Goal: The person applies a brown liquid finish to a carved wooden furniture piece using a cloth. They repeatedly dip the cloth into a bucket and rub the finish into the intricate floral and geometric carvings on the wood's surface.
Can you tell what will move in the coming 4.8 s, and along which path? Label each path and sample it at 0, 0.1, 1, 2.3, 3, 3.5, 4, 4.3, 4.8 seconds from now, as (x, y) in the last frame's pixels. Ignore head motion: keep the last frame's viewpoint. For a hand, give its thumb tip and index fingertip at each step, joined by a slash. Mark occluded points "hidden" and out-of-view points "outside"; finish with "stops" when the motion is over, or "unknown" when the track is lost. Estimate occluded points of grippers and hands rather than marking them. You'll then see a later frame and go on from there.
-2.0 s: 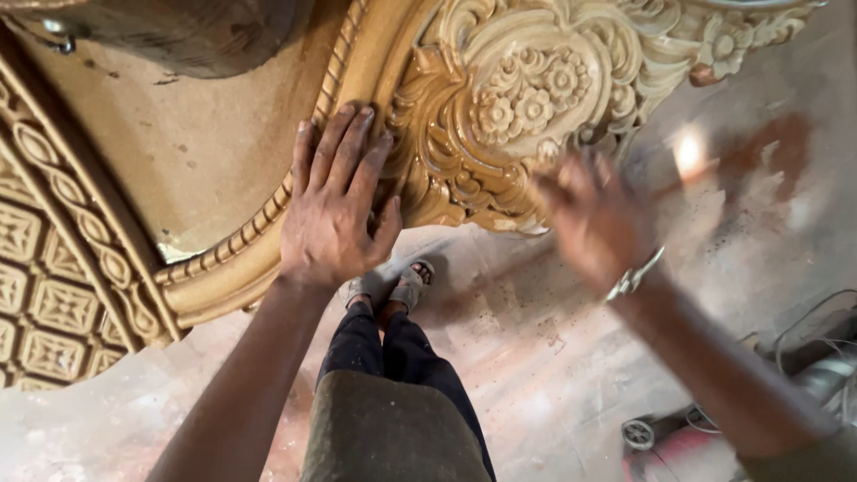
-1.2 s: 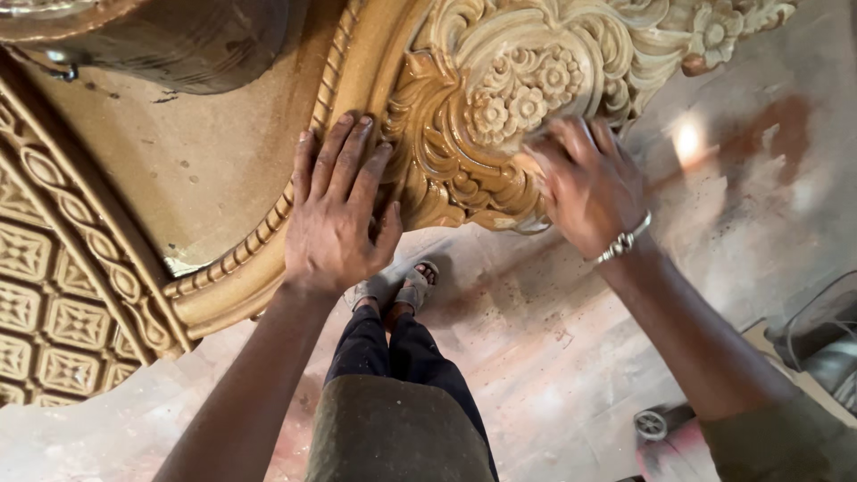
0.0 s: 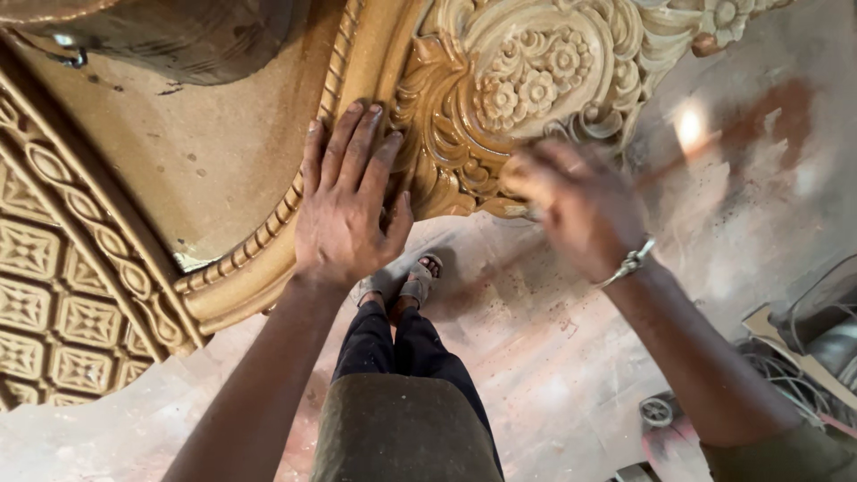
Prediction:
finish-soaked orange cloth: (518, 179) (526, 201) (525, 201) (498, 207) (504, 223) (524, 219) (554, 206) (554, 199) (563, 154)
left hand: (402, 194)/(390, 133) (400, 196)/(390, 134) (402, 197)/(392, 134) (402, 195)/(395, 131) (403, 193)/(398, 134) (404, 195)/(400, 134) (405, 191)/(401, 132) (404, 188)/(399, 128) (425, 213)/(430, 154)
right hand: (534, 198)/(511, 170) (536, 218)/(511, 188) (512, 201)/(518, 188) (509, 233)/(494, 203) (512, 244)/(509, 206) (529, 237)/(518, 207) (567, 210)/(553, 197) (559, 211)/(550, 197) (573, 184)/(560, 145)

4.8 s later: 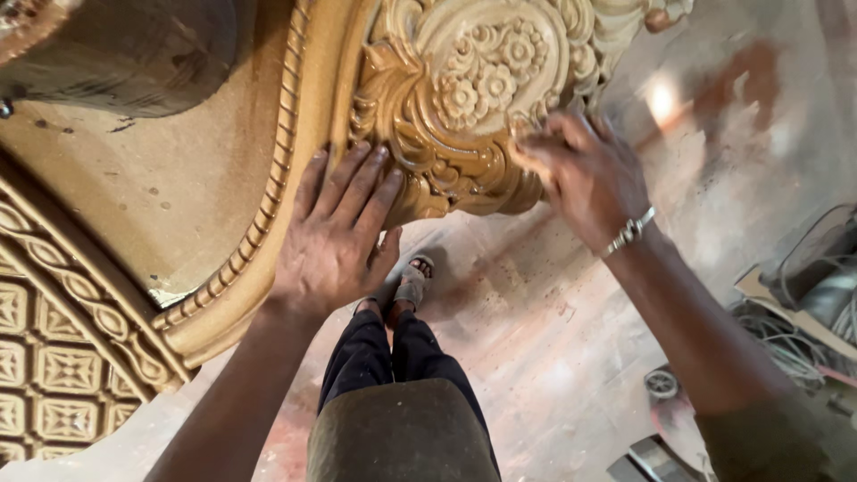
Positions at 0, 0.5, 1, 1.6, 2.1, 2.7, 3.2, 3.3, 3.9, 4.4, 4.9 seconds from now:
finish-soaked orange cloth: (526, 154) (514, 129) (544, 112) (476, 152) (500, 138) (464, 100) (452, 74) (447, 78) (470, 51) (436, 118) (510, 26)
left hand: (395, 229)/(392, 170) (397, 223)/(387, 161) (396, 220)/(375, 158) (397, 222)/(381, 161) (398, 225)/(385, 166) (398, 226)/(389, 166) (395, 226)/(385, 167) stops
right hand: (541, 182)/(523, 146) (525, 151)/(511, 116) (541, 142)/(529, 108) (479, 145)/(466, 141) (498, 142)/(487, 117) (465, 96)/(457, 66) (471, 72)/(450, 45) (472, 80)/(443, 66) (479, 59)/(449, 34) (426, 129)/(433, 105) outside

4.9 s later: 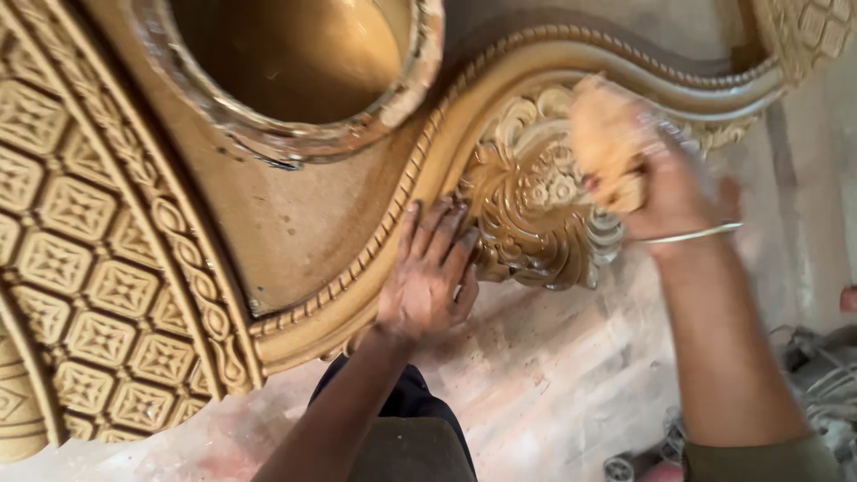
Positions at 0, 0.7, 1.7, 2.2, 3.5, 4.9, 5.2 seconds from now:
finish-soaked orange cloth: (607, 145) (292, 41) (642, 253) (592, 285) (587, 242) (605, 273) (606, 277)
left hand: (471, 270)/(470, 227) (489, 268)/(482, 213) (474, 251)/(459, 196) (484, 245)/(462, 195) (514, 230)/(493, 181) stops
right hand: (641, 101)/(601, 91) (279, 51)/outside (648, 256)/(632, 226) (583, 291)/(597, 275) (577, 253)/(589, 236) (609, 299)/(596, 277) (608, 296)/(602, 270)

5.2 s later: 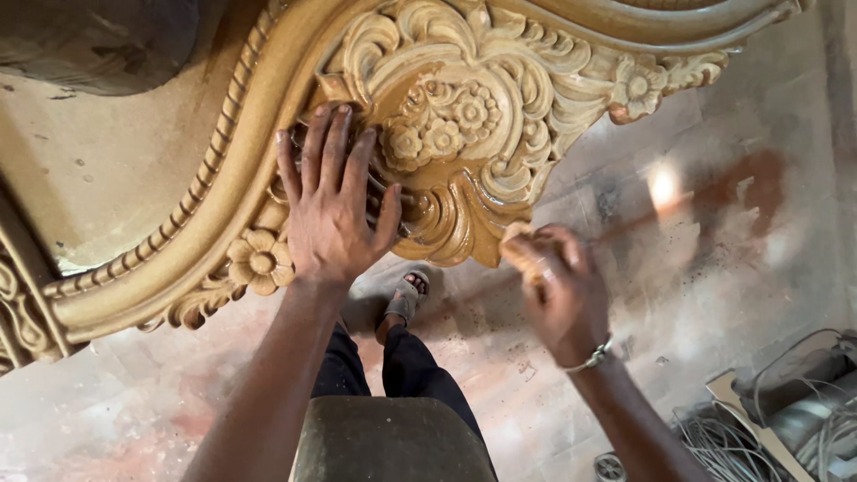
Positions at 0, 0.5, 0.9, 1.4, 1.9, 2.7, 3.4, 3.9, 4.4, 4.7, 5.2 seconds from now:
finish-soaked orange cloth: (522, 249) (497, 218) (498, 187) (529, 153) (554, 199) (569, 160) (563, 166) (536, 199) (567, 162) (560, 177) (589, 161)
left hand: (392, 187)/(364, 131) (391, 190)/(363, 132) (393, 193)/(363, 135) (390, 190)/(362, 132) (394, 188)/(368, 132) (393, 193)/(366, 136) (392, 194)/(368, 136) (390, 189)/(368, 128) (389, 185)/(366, 125) (388, 186)/(366, 128) (402, 220)/(405, 178)
right hand: (527, 272)/(516, 240) (499, 240)/(494, 197) (479, 195)/(488, 178) (510, 152)/(531, 125) (558, 217)/(549, 176) (583, 187)/(560, 157) (546, 164)/(553, 134) (532, 211)/(529, 179) (541, 155)/(559, 125) (552, 176)/(553, 153) (579, 155)/(582, 145)

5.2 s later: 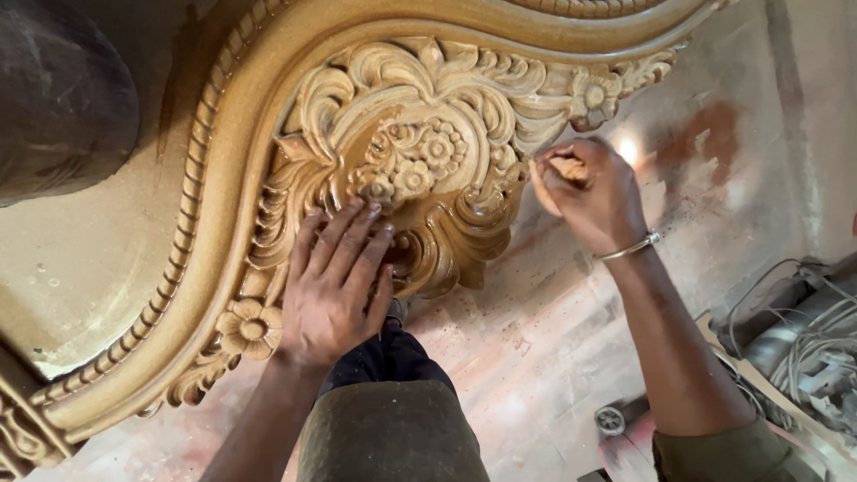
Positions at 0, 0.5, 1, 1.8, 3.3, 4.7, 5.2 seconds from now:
finish-soaked orange cloth: (557, 175) (553, 185) (537, 197) (541, 164) (28, 46) (541, 191) (532, 140)
left hand: (385, 266)/(381, 226) (431, 252)/(430, 207) (434, 253)/(428, 206) (434, 250)/(426, 201) (440, 252)/(432, 204) (456, 251)/(433, 201) (458, 252)/(435, 198)
right hand: (546, 171)/(548, 160) (534, 178)/(544, 163) (526, 199)/(531, 179) (543, 187)/(537, 151) (65, 40)/outside (533, 202)/(521, 180) (518, 148)/(524, 124)

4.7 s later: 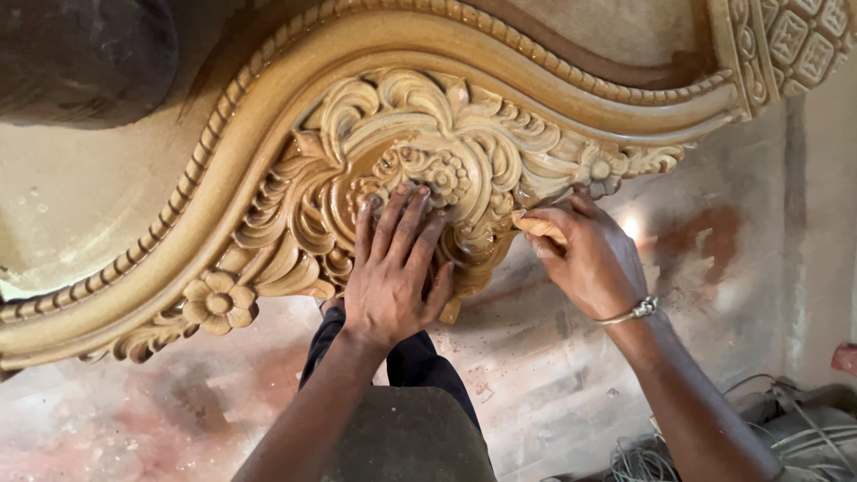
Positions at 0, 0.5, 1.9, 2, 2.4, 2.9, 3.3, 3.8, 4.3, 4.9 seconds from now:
finish-soaked orange cloth: (540, 226) (542, 177) (556, 174) (602, 180) (549, 224) (538, 205) (532, 185) (529, 185) (504, 194) (530, 193)
right hand: (530, 235)/(523, 212) (527, 181)/(538, 160) (543, 178)/(560, 152) (588, 174)/(607, 142) (549, 237)/(549, 200) (552, 234)/(532, 204) (547, 196)/(517, 187) (554, 217)/(520, 188) (523, 228)/(500, 188) (551, 210)/(526, 161)

